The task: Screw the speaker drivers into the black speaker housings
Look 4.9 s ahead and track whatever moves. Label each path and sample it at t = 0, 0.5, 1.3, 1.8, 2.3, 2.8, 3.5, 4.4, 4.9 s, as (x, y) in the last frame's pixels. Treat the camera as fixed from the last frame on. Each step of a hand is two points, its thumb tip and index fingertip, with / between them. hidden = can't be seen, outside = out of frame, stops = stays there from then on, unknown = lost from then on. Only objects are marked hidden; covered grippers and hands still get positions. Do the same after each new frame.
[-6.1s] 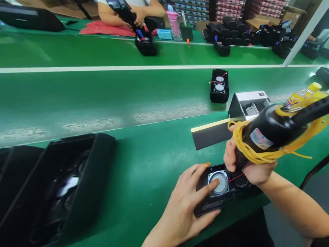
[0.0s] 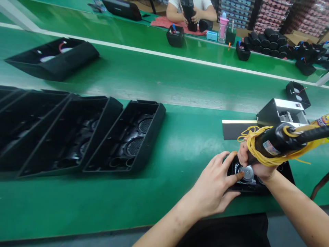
black electric screwdriver with yellow cord: (268, 145) (323, 146) outside outside (319, 184) (311, 178) hidden hidden (328, 176)
silver speaker driver with red wire: (246, 173) (243, 171) (240, 170) (242, 170) (244, 170) (245, 170) (245, 172) (245, 173) (242, 171)
left hand: (237, 194)/(245, 174) (227, 187)/(242, 174) (232, 187)/(246, 168) (234, 185)/(249, 169) (242, 192)/(250, 170) (244, 192)/(250, 170) (247, 195)/(251, 171) (248, 195)/(251, 171) (240, 191)/(249, 171)
right hand: (274, 151)/(246, 151) outside/(294, 136) outside outside outside/(305, 187) outside/(296, 179) unknown

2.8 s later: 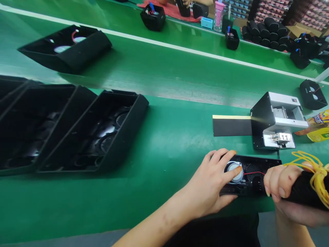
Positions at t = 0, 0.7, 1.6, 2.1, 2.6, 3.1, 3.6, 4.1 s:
black electric screwdriver with yellow cord: (303, 189) hidden hidden (325, 189) (316, 199) outside (326, 216) (314, 221)

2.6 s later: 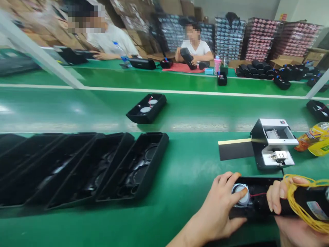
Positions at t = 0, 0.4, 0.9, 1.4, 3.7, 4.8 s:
black electric screwdriver with yellow cord: (303, 204) (315, 215) (305, 214) (301, 221) outside hidden
left hand: (243, 224)/(247, 194) (242, 218)/(247, 193) (244, 219)/(248, 193) (245, 220)/(248, 194) (243, 201)/(245, 205) (259, 226)/(247, 231)
right hand: outside/(296, 185) (316, 207)/(300, 193) (320, 229)/(292, 201) (308, 223)/(293, 219) outside unknown

